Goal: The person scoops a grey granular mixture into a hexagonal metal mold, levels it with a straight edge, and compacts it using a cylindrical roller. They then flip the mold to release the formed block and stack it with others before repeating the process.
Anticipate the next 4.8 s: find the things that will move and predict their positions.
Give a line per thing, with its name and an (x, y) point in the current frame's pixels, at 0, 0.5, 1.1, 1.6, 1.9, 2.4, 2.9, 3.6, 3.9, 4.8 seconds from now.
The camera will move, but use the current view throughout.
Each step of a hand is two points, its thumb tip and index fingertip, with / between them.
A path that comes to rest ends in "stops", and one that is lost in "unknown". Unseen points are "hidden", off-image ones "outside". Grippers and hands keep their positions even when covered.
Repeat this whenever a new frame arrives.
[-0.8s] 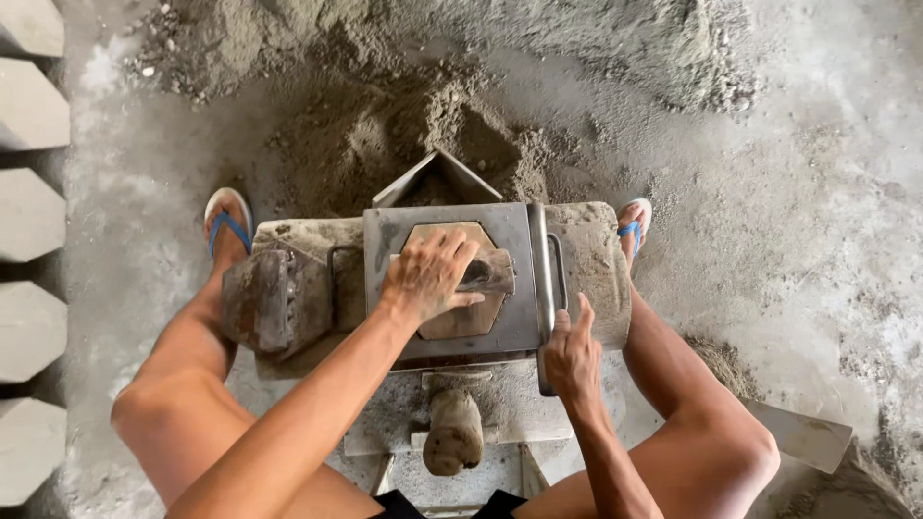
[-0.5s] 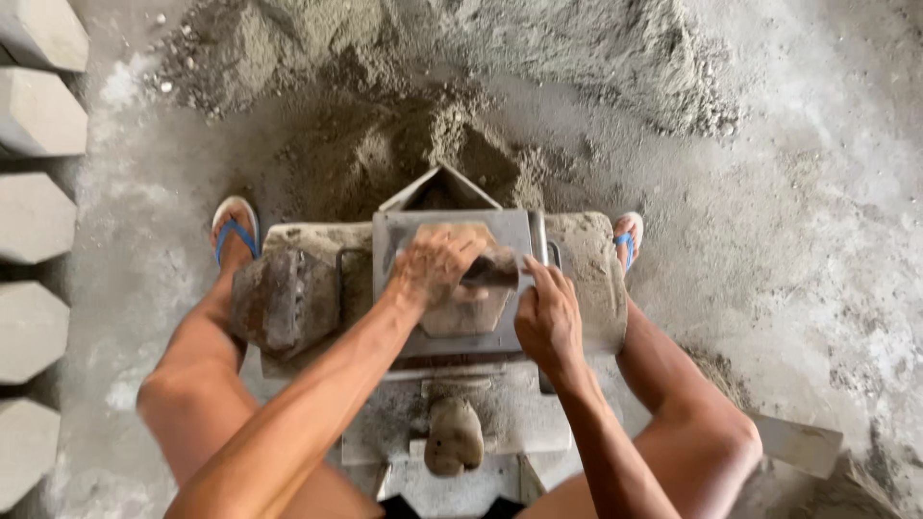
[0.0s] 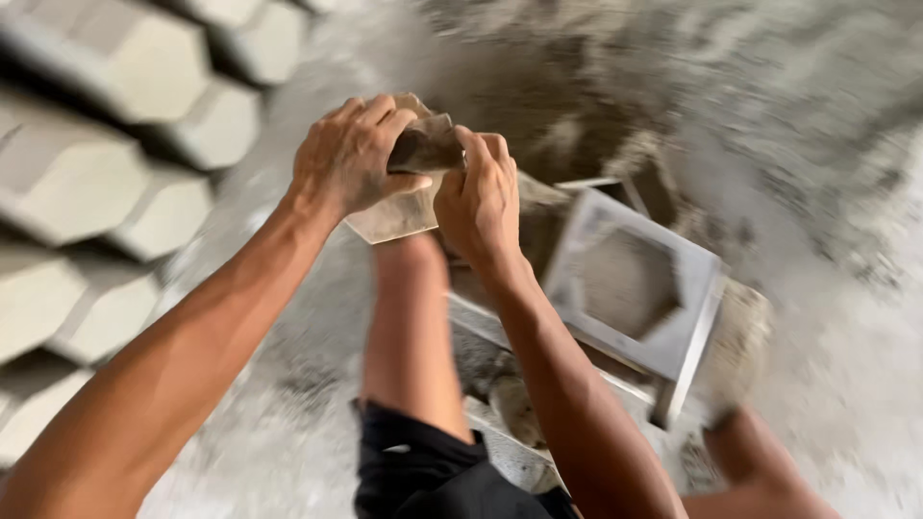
hexagonal wooden press plate with handle: (401, 173) (303, 346) hidden hidden hidden hidden hidden hidden hidden hidden
rectangular metal trowel: outside outside outside outside outside outside outside (853, 494) outside (724, 283)
left hand: (422, 190)/(409, 132) (333, 347)/(317, 319) (608, 279)/(593, 229) (773, 316)/(784, 286) outside/(922, 508) outside outside outside outside (577, 216)/(589, 200)
right hand: (461, 181)/(456, 136) (309, 316)/(320, 291) (684, 299)/(726, 297) (839, 374)/(872, 354) outside outside outside (791, 492)/(803, 485) outside (651, 309)/(685, 296)

